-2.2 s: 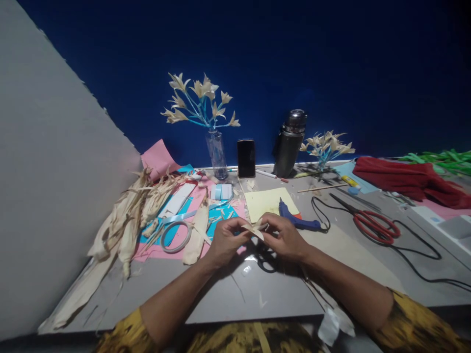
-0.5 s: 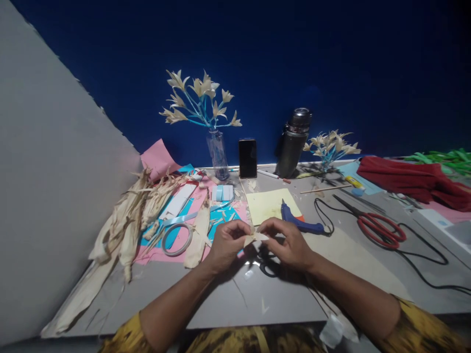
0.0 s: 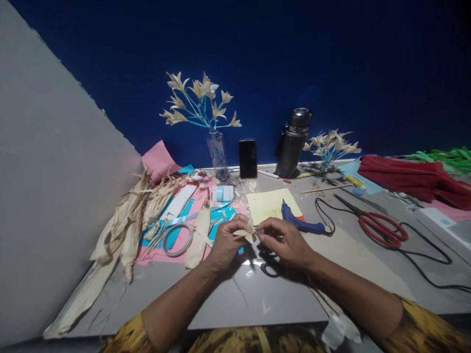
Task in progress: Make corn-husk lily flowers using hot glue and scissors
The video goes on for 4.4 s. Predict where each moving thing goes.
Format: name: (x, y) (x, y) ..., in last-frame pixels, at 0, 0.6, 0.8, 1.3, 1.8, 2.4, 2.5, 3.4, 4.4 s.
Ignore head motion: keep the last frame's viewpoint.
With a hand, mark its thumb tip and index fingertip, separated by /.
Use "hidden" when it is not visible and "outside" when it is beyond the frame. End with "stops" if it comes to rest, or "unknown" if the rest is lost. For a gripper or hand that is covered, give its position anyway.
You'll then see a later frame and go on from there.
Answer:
small corn-husk flower: (247, 232) (251, 235) (253, 234) (256, 239) (255, 236) (250, 226) (249, 225) (256, 232) (251, 223)
left hand: (258, 236)/(250, 238) (265, 239)/(258, 244) (264, 237)/(259, 237) (260, 238)/(257, 243) (248, 231)/(251, 238) (246, 227)/(245, 233) (247, 228)/(244, 232) (251, 229)/(252, 235) (251, 226)/(246, 232)
right hand: (261, 237)/(257, 235) (257, 240)/(260, 241) (258, 237)/(261, 239) (256, 239)/(259, 242) (260, 235)/(260, 237) (260, 242)/(261, 238) (263, 236)/(263, 236) (263, 235)/(263, 238) (266, 224)/(266, 231)

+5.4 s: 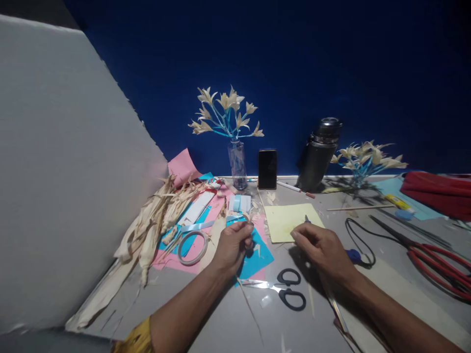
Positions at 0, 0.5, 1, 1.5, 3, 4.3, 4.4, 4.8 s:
small corn-husk flower: (249, 218) (252, 223) (255, 228) (262, 231) (256, 230) (254, 222) (253, 220) (247, 217)
left hand: (255, 226)/(248, 232) (255, 233)/(252, 240) (253, 232)/(253, 238) (263, 239)/(260, 242) (257, 237)/(253, 246) (257, 235)/(251, 230) (257, 232)/(249, 230) (257, 229)/(250, 231)
right hand: (295, 233)/(296, 243) (294, 235)/(296, 244) (293, 240)/(293, 248) (290, 244)/(290, 250) (293, 240)/(292, 247) (304, 262)/(308, 264) (303, 262)/(309, 266) (292, 243)/(296, 251)

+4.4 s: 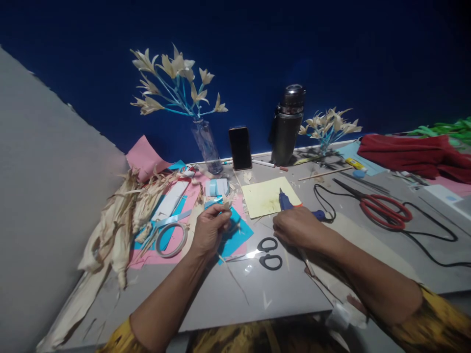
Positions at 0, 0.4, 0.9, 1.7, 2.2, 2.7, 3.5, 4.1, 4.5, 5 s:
small corn-husk flower: (227, 203) (219, 201) (225, 210) (245, 220) (255, 230) (257, 229) (259, 231) (250, 225) (237, 214) (225, 207)
thin wooden stick: hidden (258, 210) (254, 219) (258, 217) hidden hidden hidden hidden (258, 218) hidden
left hand: (231, 214)/(225, 213) (231, 210)/(225, 214) (236, 216)/(230, 220) (250, 226)/(242, 229) (256, 235)/(249, 235) (258, 239)/(251, 239) (257, 237)/(251, 238) (248, 229)/(244, 232) (238, 219)/(235, 223) (229, 211)/(225, 216)
right hand: (278, 231)/(283, 233) (265, 217)/(269, 223) (259, 226)/(260, 229) (266, 223)/(258, 217) (265, 226)/(259, 229) (267, 224)/(264, 229) (268, 231)/(257, 231) (266, 224)/(263, 227) (269, 215)/(266, 220) (282, 205)/(281, 208)

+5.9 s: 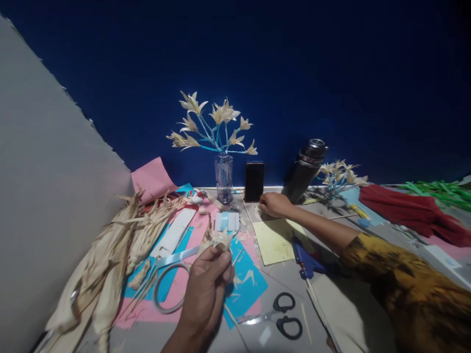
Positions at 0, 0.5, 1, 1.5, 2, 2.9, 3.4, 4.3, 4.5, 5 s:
small corn-husk flower: (219, 240) (224, 241) (228, 243) (267, 270) (277, 273) (269, 266) (281, 280) (279, 270) (282, 271) (286, 275)
left hand: (231, 253)/(222, 257) (235, 255)/(225, 259) (239, 255)/(230, 259) (281, 285)/(265, 282) (287, 288)/(269, 284) (282, 277)/(266, 274) (288, 284)/(270, 278) (289, 281)/(274, 278) (293, 284)/(279, 283) (293, 284)/(280, 283)
right hand: (262, 206)/(262, 206) (256, 206)/(261, 205) (265, 209)/(269, 213) (284, 285)/(275, 256) (298, 285)/(287, 279) (287, 285)/(286, 286) (298, 306)/(289, 313) (292, 277)/(291, 283) stops

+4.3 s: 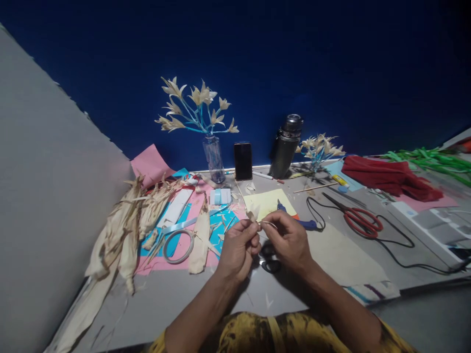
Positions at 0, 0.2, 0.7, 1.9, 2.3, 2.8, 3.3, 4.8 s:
small corn-husk flower: (255, 220) (258, 220) (261, 223) (259, 229) (261, 230) (261, 227) (258, 227) (255, 218)
left hand: (260, 224)/(252, 227) (264, 226)/(257, 230) (265, 227)/(258, 231) (271, 235)/(265, 232) (269, 234)/(264, 234) (265, 234)/(260, 235) (263, 228)/(259, 233) (263, 223)/(254, 229)
right hand: (265, 224)/(264, 228) (266, 224)/(266, 229) (268, 225)/(264, 229) (268, 236)/(268, 240) (271, 235)/(269, 241) (269, 233)/(268, 241) (279, 232)/(279, 236) (300, 226)/(293, 218)

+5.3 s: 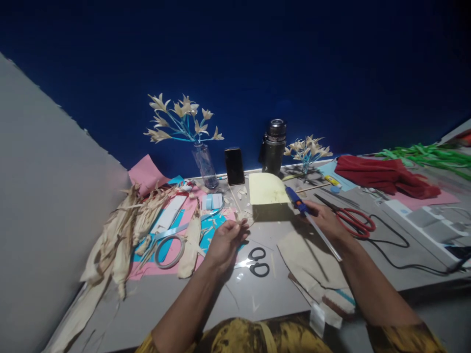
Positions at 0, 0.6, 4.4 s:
small corn-husk flower: (244, 218) (238, 209) (262, 204)
blue hot glue gun: (297, 202) (284, 218) (295, 218)
pale yellow paper sheet: (268, 189) (263, 205) (269, 202)
left hand: (245, 224)/(238, 229) (237, 211)/(234, 216) (262, 208)/(260, 211)
right hand: (299, 216)/(295, 208) (295, 229)/(284, 219) (295, 229)/(301, 234)

